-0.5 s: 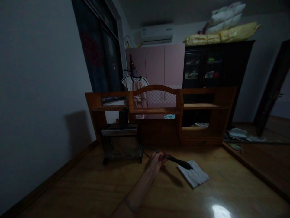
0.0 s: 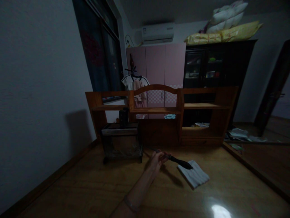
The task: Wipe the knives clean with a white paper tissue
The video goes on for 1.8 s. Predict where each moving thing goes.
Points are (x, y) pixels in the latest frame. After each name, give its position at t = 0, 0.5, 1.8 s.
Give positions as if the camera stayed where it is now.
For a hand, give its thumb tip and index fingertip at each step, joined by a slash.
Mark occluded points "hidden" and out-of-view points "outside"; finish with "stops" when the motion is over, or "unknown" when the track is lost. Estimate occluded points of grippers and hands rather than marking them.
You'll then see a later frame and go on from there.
black-handled knife: (169, 157) (169, 157) (178, 162)
white paper tissue: (194, 174) (194, 174) (191, 165)
left hand: (164, 154)/(160, 151) (164, 151)/(162, 152) (173, 155)/(170, 155)

